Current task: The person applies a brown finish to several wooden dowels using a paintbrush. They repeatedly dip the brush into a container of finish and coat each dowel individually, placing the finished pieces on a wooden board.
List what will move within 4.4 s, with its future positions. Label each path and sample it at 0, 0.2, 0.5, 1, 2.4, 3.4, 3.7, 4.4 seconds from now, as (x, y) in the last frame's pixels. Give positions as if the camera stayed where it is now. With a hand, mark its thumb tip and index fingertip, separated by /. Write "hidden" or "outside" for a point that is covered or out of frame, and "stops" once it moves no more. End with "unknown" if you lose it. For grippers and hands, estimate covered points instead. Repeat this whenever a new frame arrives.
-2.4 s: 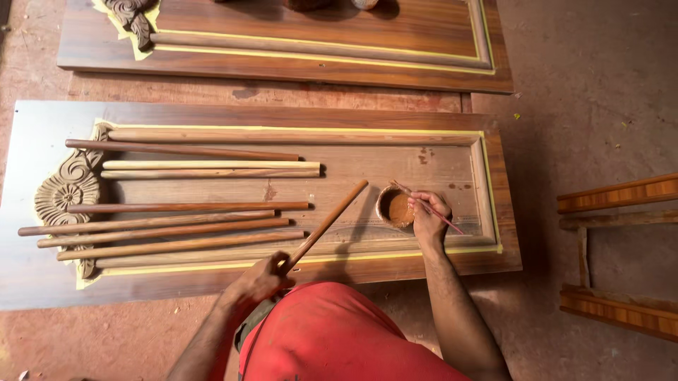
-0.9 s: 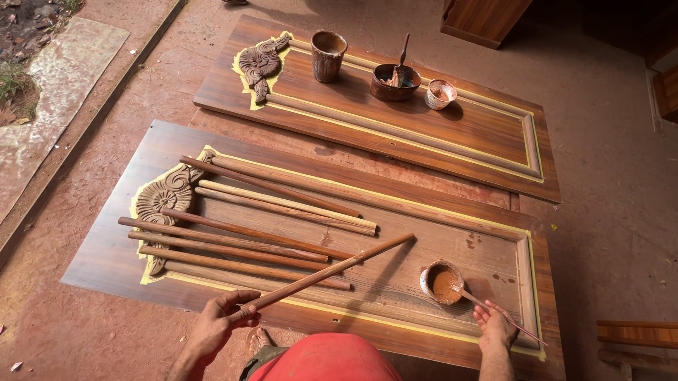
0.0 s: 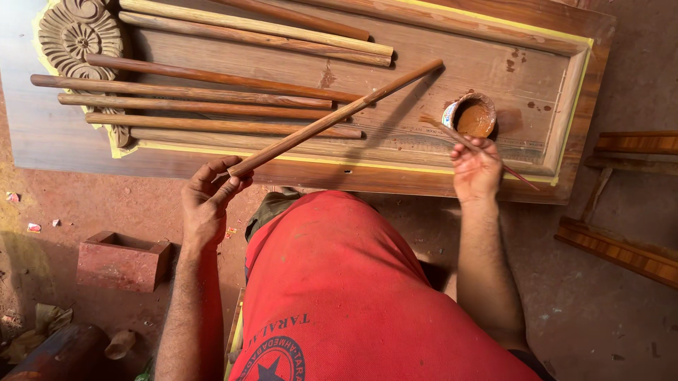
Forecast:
thin red-handled paintbrush: (480, 151) (439, 146) (398, 164) (429, 141) (485, 164) (501, 140) (493, 143) (533, 163)
brown wooden dowel: (337, 116) (349, 120) (353, 122) (355, 126) (360, 132) outside (475, 25) (313, 171)
left hand: (237, 180)/(236, 162) (248, 180)/(249, 164) (251, 186)/(251, 170) (254, 191)/(255, 175) (263, 200)/(260, 183) (435, 62)/(435, 41) (451, 73)/(451, 51) (317, 176)/(308, 171)
right hand: (476, 149)/(477, 143) (429, 139)/(429, 132) (386, 159)/(379, 158) (416, 133)/(411, 132) (459, 140)/(455, 139) (491, 139)/(489, 135) (484, 139)/(479, 137) (524, 158)/(523, 152)

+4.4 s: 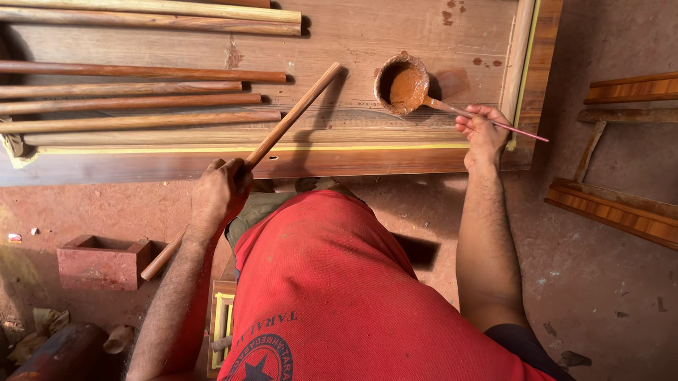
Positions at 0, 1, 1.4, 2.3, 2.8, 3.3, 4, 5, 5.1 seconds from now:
thin red-handled paintbrush: (485, 120) (467, 139) (447, 121) (389, 103) (377, 115) (386, 95) (364, 119) (372, 135) (376, 134)
brown wooden dowel: (246, 167) (245, 176) (251, 175) (252, 174) (253, 174) (254, 174) (257, 172) (276, 148) (272, 148)
left hand: (250, 172)/(242, 168) (254, 172)/(247, 161) (258, 177)/(250, 167) (258, 174)/(253, 168) (258, 173)/(254, 168) (257, 173)/(253, 169) (257, 167)/(251, 175) (250, 165)/(261, 170) (246, 164)/(258, 171)
right hand: (476, 116)/(473, 109) (449, 132)/(446, 128) (432, 114)/(429, 113) (374, 99)/(368, 99) (361, 108)/(355, 108) (378, 86)/(370, 87) (345, 118)/(340, 121) (361, 138)/(353, 135) (366, 135)/(361, 131)

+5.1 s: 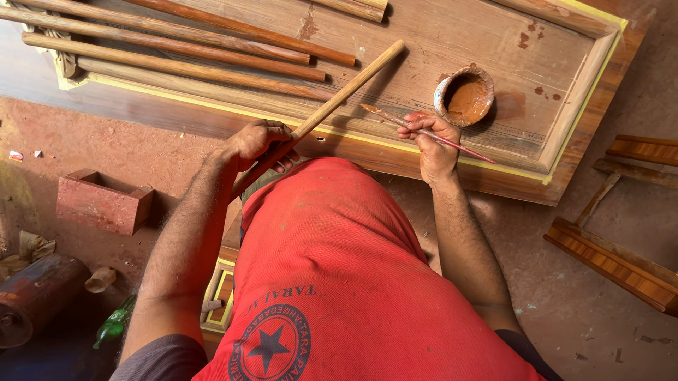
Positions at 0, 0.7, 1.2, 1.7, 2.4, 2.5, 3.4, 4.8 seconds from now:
thin red-handled paintbrush: (427, 133) (413, 131) (364, 137) outside (310, 81) (332, 114) (389, 144) (454, 102)
brown wooden dowel: (312, 122) outside outside outside stops
pale wooden dowel: (373, 2) (373, 2) (373, 2) (373, 2) outside outside (216, 1) (332, 111)
left hand: (287, 131)/(295, 141) outside outside (144, 157)/(155, 150) outside outside outside (246, 162)/(248, 167)
right hand: (416, 132)/(413, 127) (399, 132)/(396, 123) (352, 132)/(348, 123) outside (305, 72)/(299, 64) (327, 105)/(322, 96) (384, 132)/(384, 123) (447, 86)/(445, 79)

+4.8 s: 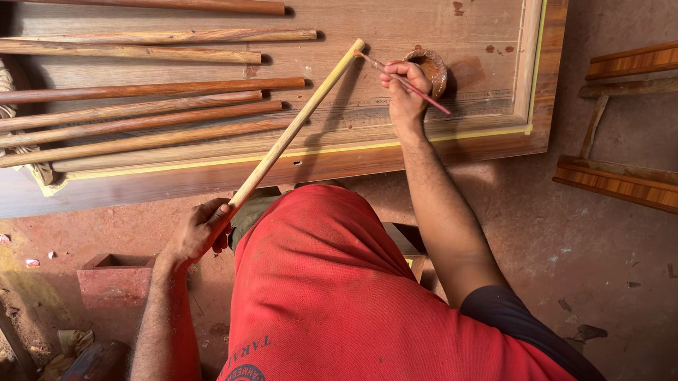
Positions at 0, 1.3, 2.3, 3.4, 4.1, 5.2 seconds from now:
thin red-handled paintbrush: (403, 84) (373, 107) (388, 52) (379, 62) (475, 88) (389, 38)
pale wooden dowel: (291, 131) (287, 141) (280, 145) (280, 152) (282, 142) (280, 148)
left hand: (227, 204)/(234, 207) (234, 207)/(242, 210) (226, 206)/(244, 218) (238, 211)/(245, 216) stops
right hand: (391, 71)/(386, 65) (354, 109)/(347, 107) (373, 44)/(369, 44) (367, 62)/(360, 61) (459, 84)/(457, 78) (381, 32)/(374, 34)

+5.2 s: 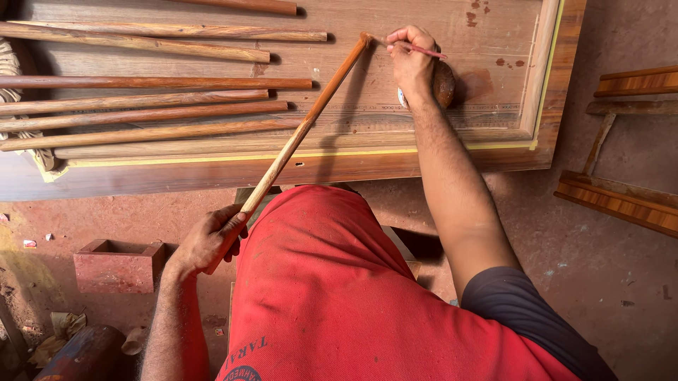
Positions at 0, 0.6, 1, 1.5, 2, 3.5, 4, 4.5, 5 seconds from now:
thin red-handled paintbrush: (405, 45) (354, 154) (406, 68) (396, 78) (369, 114) (390, 68) (402, 52) (395, 48) (379, 87)
right hand: (398, 39)/(390, 41) (341, 155)/(334, 155) (391, 58)/(386, 59) (381, 77)/(373, 78) (352, 105)/(350, 107) (377, 69)/(370, 71) (385, 48)/(378, 48) (386, 44)/(380, 43) (364, 87)/(357, 87)

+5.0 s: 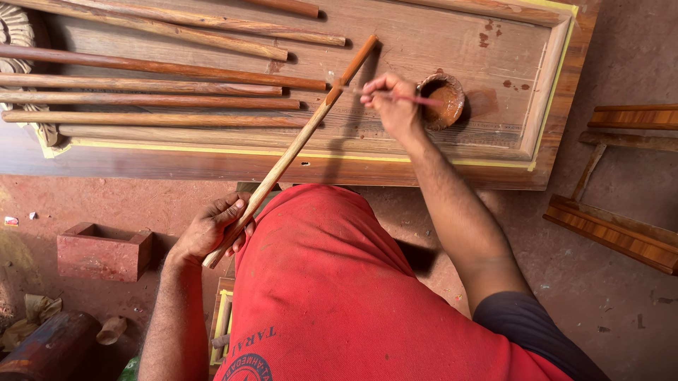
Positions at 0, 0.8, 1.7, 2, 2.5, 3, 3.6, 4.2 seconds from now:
thin red-handled paintbrush: (389, 95) (390, 107) (479, 123) (509, 129) (512, 135) (469, 117) (372, 149) (378, 167)
pale wooden dowel: (293, 149) (299, 154) (311, 135) (293, 124) (295, 111) (284, 107) (288, 134) (289, 144)
left hand: (239, 199)/(255, 208) (257, 211)/(258, 199) (241, 225)/(247, 192) (200, 205)/(194, 188) (199, 190)/(187, 169) (188, 184)/(165, 151) (194, 232)/(178, 210) (201, 240)/(188, 219)
right hand: (374, 93)/(367, 93) (371, 108)/(362, 106) (462, 110)/(459, 108) (492, 122)/(491, 117) (515, 133)/(513, 130) (482, 121)/(474, 109) (351, 155)/(341, 152) (357, 171)/(343, 171)

